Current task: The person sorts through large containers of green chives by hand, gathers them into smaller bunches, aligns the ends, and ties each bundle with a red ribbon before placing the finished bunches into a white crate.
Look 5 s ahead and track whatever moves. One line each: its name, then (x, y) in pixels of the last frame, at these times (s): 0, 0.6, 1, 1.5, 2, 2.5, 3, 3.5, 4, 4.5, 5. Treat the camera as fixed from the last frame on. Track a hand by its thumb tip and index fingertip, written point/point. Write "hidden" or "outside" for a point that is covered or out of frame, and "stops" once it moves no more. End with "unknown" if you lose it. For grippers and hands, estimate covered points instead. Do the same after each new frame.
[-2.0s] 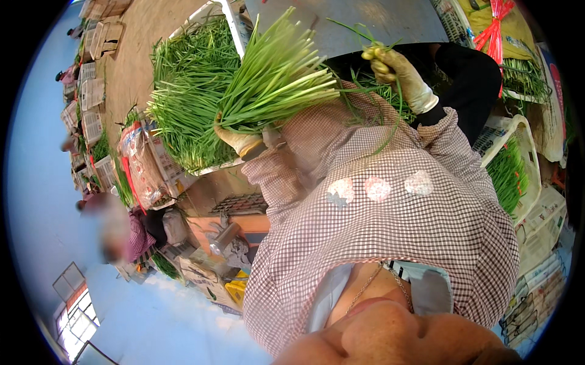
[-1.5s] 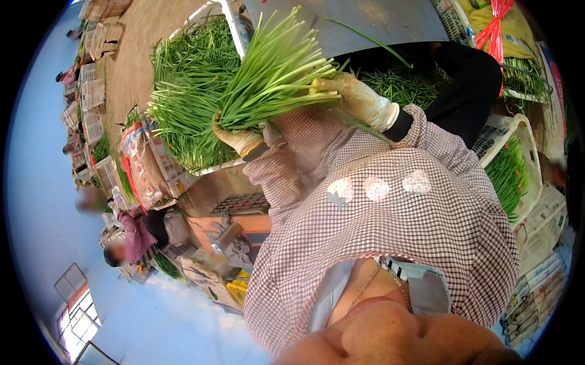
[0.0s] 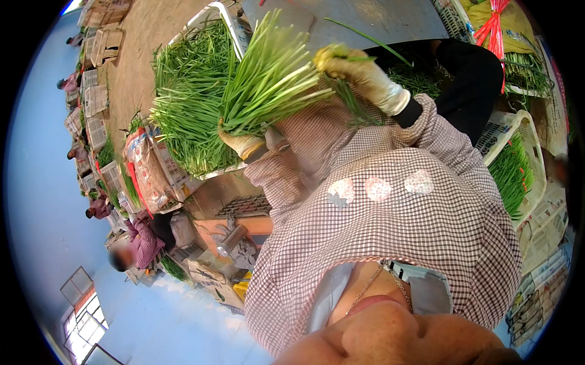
left hand: (220, 121)/(226, 108) (220, 123)/(225, 109) (216, 115)/(223, 103) (216, 114)/(218, 107) (215, 119)/(221, 108) (213, 120)/(219, 107) (212, 122)/(216, 112) (207, 119)/(211, 113) (214, 119)/(221, 103) (218, 117)/(224, 101) (221, 114)/(226, 101)
right hand: (331, 66)/(320, 62) (338, 58)/(327, 55) (332, 60)/(327, 51) (300, 44)/(295, 36) (379, 101)/(381, 95) (304, 42)/(303, 35) (327, 26)/(315, 28) (312, 75)/(308, 50) (299, 78)/(292, 71) (320, 55)/(305, 51) (335, 42)/(332, 48)

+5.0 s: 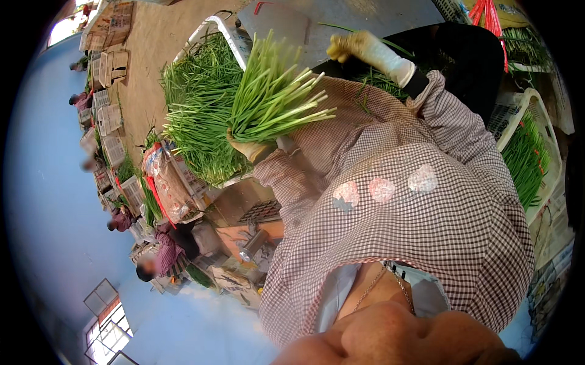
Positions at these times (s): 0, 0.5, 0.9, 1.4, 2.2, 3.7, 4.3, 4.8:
bunch of green chives: (258, 108) (260, 110) (258, 113) (262, 118) (259, 120) (275, 117) (254, 108) (253, 103)
left hand: (231, 124)/(235, 111) (212, 135)/(216, 135) (209, 137)/(212, 138) (209, 140)/(210, 138) (206, 144)/(207, 142) (222, 134)/(225, 133) (225, 140)/(229, 136) (222, 137)/(225, 131)
right hand: (330, 42)/(329, 48) (308, 47)/(299, 9) (308, 57)/(303, 53) (306, 72)/(303, 66) (380, 54)/(377, 38) (422, 83)/(424, 72) (344, 60)/(336, 64) (330, 75)/(325, 76)

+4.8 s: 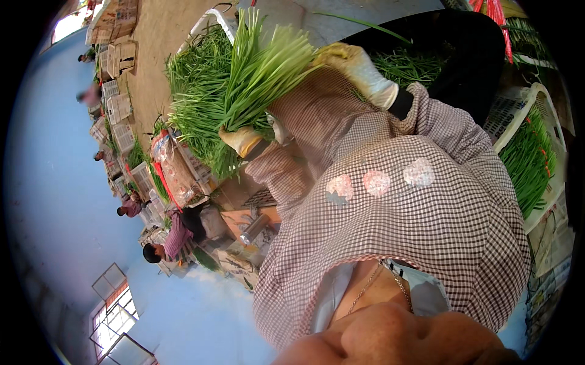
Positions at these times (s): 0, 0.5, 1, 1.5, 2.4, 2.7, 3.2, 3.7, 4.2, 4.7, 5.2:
bunch of green chives: (251, 91) (256, 89) (245, 108) (241, 110) (245, 101) (253, 99) (254, 65) (287, 31) outside outside outside
left hand: (221, 124)/(226, 118) (231, 115)/(227, 113) (184, 135)/(181, 130) (182, 137)/(180, 131) (200, 117)/(200, 106) (191, 118)/(186, 100) (191, 60)/(182, 38) (225, 9)/outside outside (393, 36)/(400, 37) (390, 36)/(394, 38)
right hand: (321, 63)/(318, 64) (360, 44)/(354, 21) (338, 17)/outside (333, 59)/(326, 55) (179, 74)/(175, 75) (281, 60)/(278, 67) (321, 88)/(320, 49) (331, 104)/(349, 38) (385, 26)/(393, 17) (385, 40)/(402, 27) (398, 7)/(397, 9)

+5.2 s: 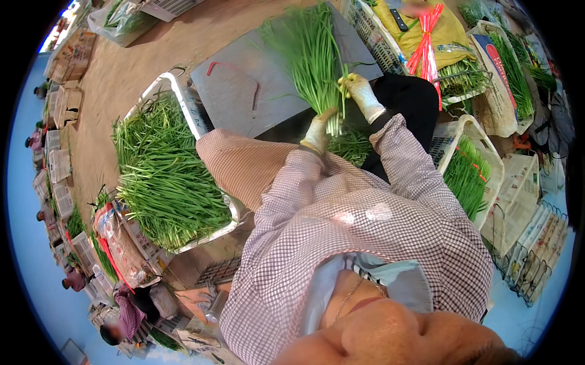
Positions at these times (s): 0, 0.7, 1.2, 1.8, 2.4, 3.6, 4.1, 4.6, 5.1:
bunch of green chives: (313, 66) (306, 65) (335, 45) (301, 33) (275, 60) (274, 69) (270, 68) (274, 68) (281, 56)
left hand: (333, 108)/(336, 109) (322, 100)/(334, 101) (340, 99)/(337, 79) (318, 49)/(311, 39) (296, 63)/(306, 59) (302, 71)/(304, 70) (301, 70)/(302, 69) (294, 68)/(298, 66) (306, 63)/(309, 61)
right hand: (341, 79)/(340, 81) (344, 109)/(346, 108) (329, 58)/(327, 48) (300, 51)/(303, 30) (312, 103)/(310, 78) (331, 78)/(331, 76) (319, 92)/(325, 83) (347, 148)/(348, 145) (315, 98)/(326, 71)

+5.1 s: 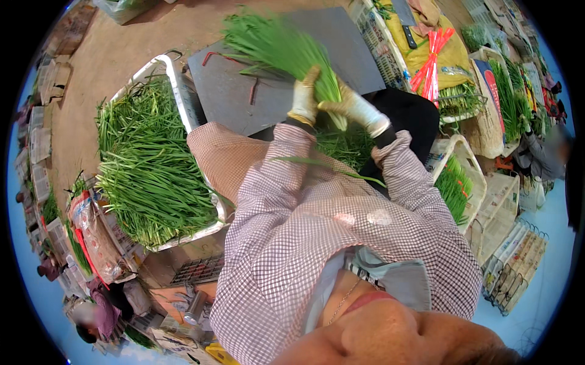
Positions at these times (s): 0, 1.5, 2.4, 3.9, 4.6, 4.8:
bunch of green chives: (291, 55) (321, 48) (324, 44) (217, 83) stops
red ribbon: (239, 62) (293, 74) (281, 80) (237, 68) stops
bunch of green chives: hidden hidden hidden (162, 179) (151, 170) (150, 173)
left hand: (315, 66)/(316, 64) (302, 67)/(306, 72) (291, 86)/(297, 87) (119, 185)/(121, 207) (137, 152)/(123, 183) (129, 164)/(122, 177)
right hand: (321, 103)/(332, 76) (343, 79)/(321, 80) (352, 67)/(326, 63) (194, 115)/(185, 101) (152, 172)/(139, 142) (147, 170)/(135, 144)

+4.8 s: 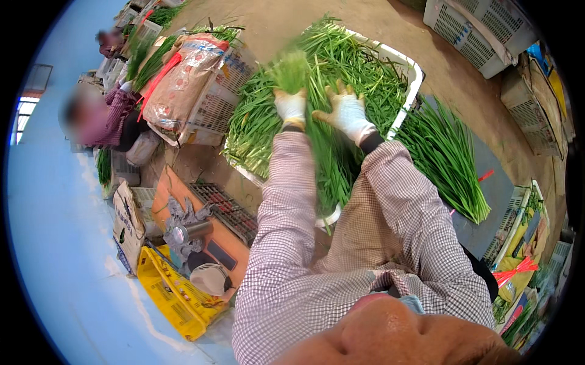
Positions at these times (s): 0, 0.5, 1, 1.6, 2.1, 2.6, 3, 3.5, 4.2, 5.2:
bunch of green chives: (309, 114) (317, 119) (326, 123) (337, 128) (341, 130) (346, 131) (350, 135) (339, 165) (484, 288) (492, 232)
left hand: (306, 86)/(282, 84) (314, 104)/(289, 83) (289, 91)/(301, 82) (332, 108)/(317, 83) (316, 97)/(315, 88) (334, 96)/(325, 83) (282, 85)/(275, 84) (372, 107)/(381, 108) (355, 122)/(357, 117) (498, 235)/(500, 236)
right hand: (316, 113)/(330, 84) (302, 85)/(315, 50) (326, 98)/(332, 64) (340, 93)/(343, 70) (340, 102)/(343, 76) (333, 105)/(337, 77) (359, 104)/(359, 85) (329, 165)/(331, 133) (533, 299)/(535, 288) (439, 329)/(454, 304)

